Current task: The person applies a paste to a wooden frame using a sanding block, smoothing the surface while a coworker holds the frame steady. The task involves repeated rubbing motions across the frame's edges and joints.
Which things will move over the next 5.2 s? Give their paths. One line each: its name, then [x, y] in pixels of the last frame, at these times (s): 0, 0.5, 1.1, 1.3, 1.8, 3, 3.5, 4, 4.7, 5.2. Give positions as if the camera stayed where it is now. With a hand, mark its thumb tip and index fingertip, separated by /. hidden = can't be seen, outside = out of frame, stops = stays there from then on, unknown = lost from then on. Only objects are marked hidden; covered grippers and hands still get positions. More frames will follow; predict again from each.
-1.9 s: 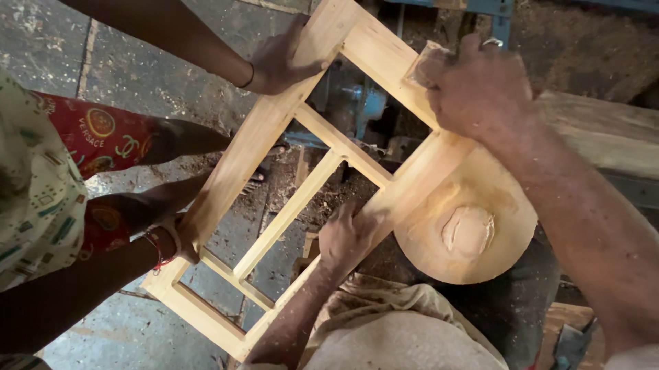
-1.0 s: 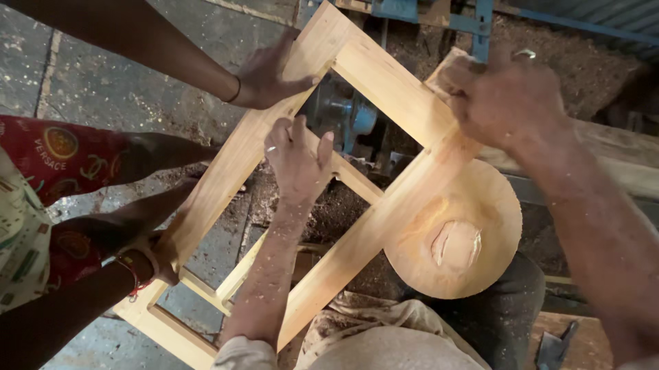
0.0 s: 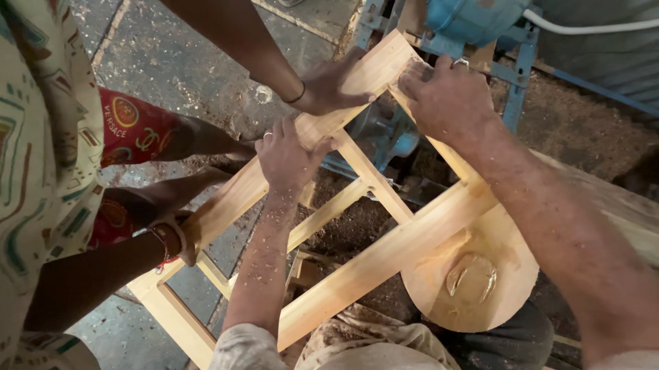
flat putty scraper: [417, 74] [416, 77] [428, 81] [444, 62] [414, 40] [432, 70] [422, 63] [438, 67] [446, 73] [426, 82]
right hand: [415, 101]/[407, 83] [415, 104]/[412, 88] [427, 108]/[419, 96] [446, 87]/[428, 74] [429, 67]/[406, 48] [444, 102]/[436, 83] [443, 83]/[438, 69] [435, 91]/[436, 70] [458, 101]/[450, 92] [445, 112]/[439, 99]

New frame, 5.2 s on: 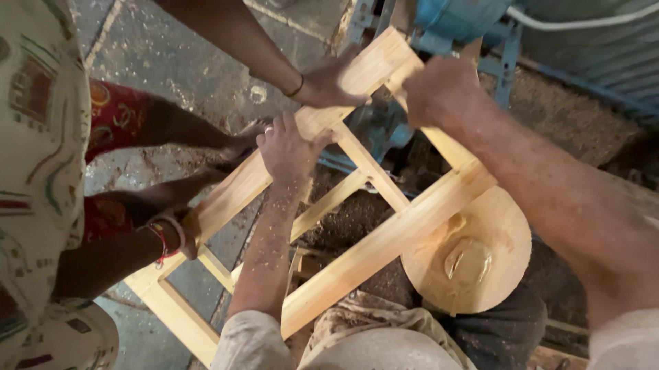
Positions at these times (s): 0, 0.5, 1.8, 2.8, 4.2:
flat putty scraper: [410, 84] [393, 73] [354, 129] [346, 130] [343, 124]
right hand: [428, 109]/[423, 99] [388, 100]/[396, 76] [354, 145]/[356, 122] [338, 152]/[343, 129] [344, 142]/[343, 124]

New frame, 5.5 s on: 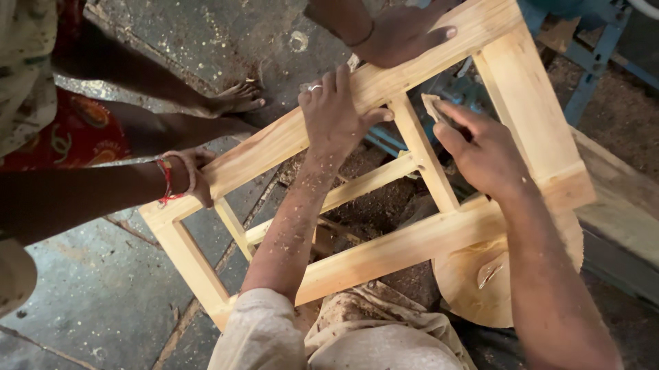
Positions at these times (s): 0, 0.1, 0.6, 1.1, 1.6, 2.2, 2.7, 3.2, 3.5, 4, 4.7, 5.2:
flat putty scraper: [435, 109] [431, 104] [421, 105] [426, 110] [409, 107] [562, 101] [550, 111] [550, 113] [548, 111] [556, 113] [653, 313] [563, 303]
wooden frame with crossbars: [360, 186] [362, 184] [363, 183] [360, 184] [360, 183] [355, 184] [355, 184] [355, 184] [355, 184] [355, 184] [400, 184] [537, 277]
left hand: [394, 119]/[342, 66] [394, 118]/[342, 66] [393, 119]/[342, 66] [389, 118]/[340, 68] [386, 117]/[338, 66] [387, 164]/[401, 115] [366, 137]/[399, 92] [358, 131]/[407, 95] [358, 122]/[395, 77] [394, 149]/[397, 98] [411, 135]/[412, 76] [449, 313]/[455, 268]
right hand: [434, 130]/[439, 101] [432, 122]/[438, 96] [411, 120]/[419, 95] [424, 124]/[424, 114] [413, 122]/[406, 105] [531, 133]/[559, 109] [521, 140]/[550, 112] [522, 141]/[549, 114] [522, 139]/[549, 113] [528, 144]/[559, 115] [609, 303]/outside [543, 302]/[579, 295]

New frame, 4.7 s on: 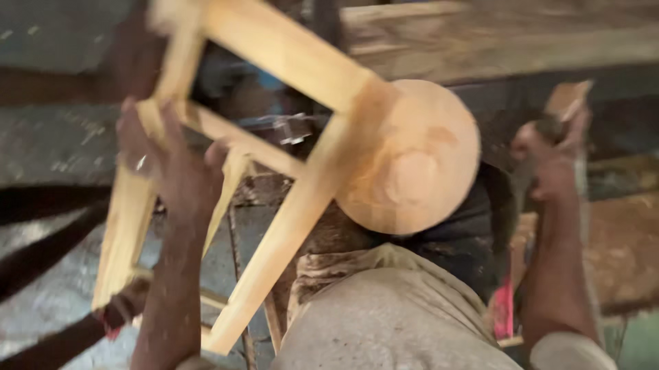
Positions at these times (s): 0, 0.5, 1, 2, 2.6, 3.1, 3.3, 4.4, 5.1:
flat putty scraper: [562, 111] [507, 153] [642, 269] hidden [366, 162] [295, 127] [300, 141] [297, 148] [379, 169]
round wooden disc with paste: [406, 157] [429, 160] [609, 211] [452, 283] [452, 283] [452, 283] [452, 283] [452, 283] hidden
wooden frame with crossbars: [224, 195] [398, 174] [398, 174] [398, 174] [204, 230] [234, 220] [227, 216] [228, 219] [233, 213]
left hand: [234, 141]/[179, 106] [389, 244]/[367, 205] [377, 218]/[344, 180] [314, 200]/[300, 186] [272, 181]/[233, 165] [276, 189]/[243, 174] [272, 188]/[240, 174] [271, 186]/[240, 172] [298, 186]/[270, 145]
right hand: [523, 131]/[565, 97] [487, 166]/[519, 134] [627, 264]/[646, 257] [576, 232]/[609, 234] [362, 162]/[362, 143] [313, 150]/[294, 126] [321, 158]/[296, 148] [307, 158]/[292, 154] [386, 190]/[375, 161]

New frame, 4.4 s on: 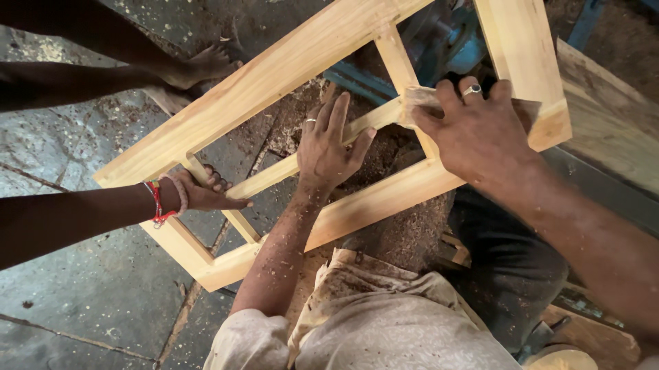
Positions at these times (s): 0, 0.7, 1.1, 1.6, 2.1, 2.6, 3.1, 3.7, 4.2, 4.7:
flat putty scraper: [438, 109] [512, 185] [520, 190] [523, 198] [536, 203] [537, 203] [543, 211] [548, 216] [542, 207] [451, 143]
wooden frame with crossbars: [327, 150] [335, 146] [338, 146] [340, 147] [343, 138] [343, 137] [347, 133] [355, 128] [350, 118] [347, 119]
left hand: [371, 130]/[343, 93] [410, 151]/[403, 83] [409, 156]/[405, 84] [397, 148]/[408, 89] [400, 139]/[408, 79] [402, 136]/[408, 83] [399, 131]/[398, 75] [406, 131]/[412, 69] [395, 129]/[415, 82] [388, 119]/[402, 76]
right hand: [446, 128]/[421, 110] [501, 210]/[515, 176] [506, 217]/[524, 183] [510, 223]/[528, 189] [521, 229]/[542, 197] [521, 232]/[542, 198] [526, 238]/[548, 208] [529, 244]/[554, 214] [517, 233]/[546, 200] [438, 153]/[447, 123]

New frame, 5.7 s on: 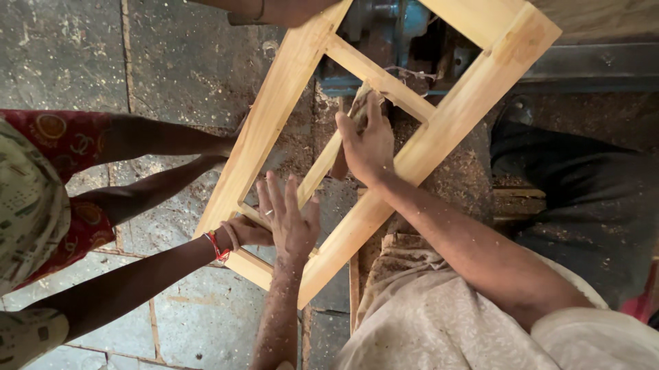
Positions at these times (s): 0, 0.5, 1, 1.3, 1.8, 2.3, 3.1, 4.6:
flat putty scraper: [357, 111] [460, 158] [455, 157] [469, 161] [488, 162] [512, 161] [531, 162] [540, 164]
wooden frame with crossbars: [327, 157] [322, 147] [321, 141] [322, 138] [320, 143] [316, 147] [314, 132] [314, 132]
left hand: [314, 199]/[292, 176] [372, 137]/[364, 97] [367, 128]/[366, 84] [372, 132]/[362, 92] [397, 115]/[369, 81] [379, 119]/[350, 86] [428, 157]/[389, 104] [425, 156]/[399, 114]
right hand: [338, 118]/[371, 91] [447, 148]/[450, 112] [445, 159]/[450, 120] [459, 160]/[462, 118] [481, 160]/[485, 119] [506, 158]/[508, 113] [527, 161]/[532, 111] [533, 164]/[538, 117]

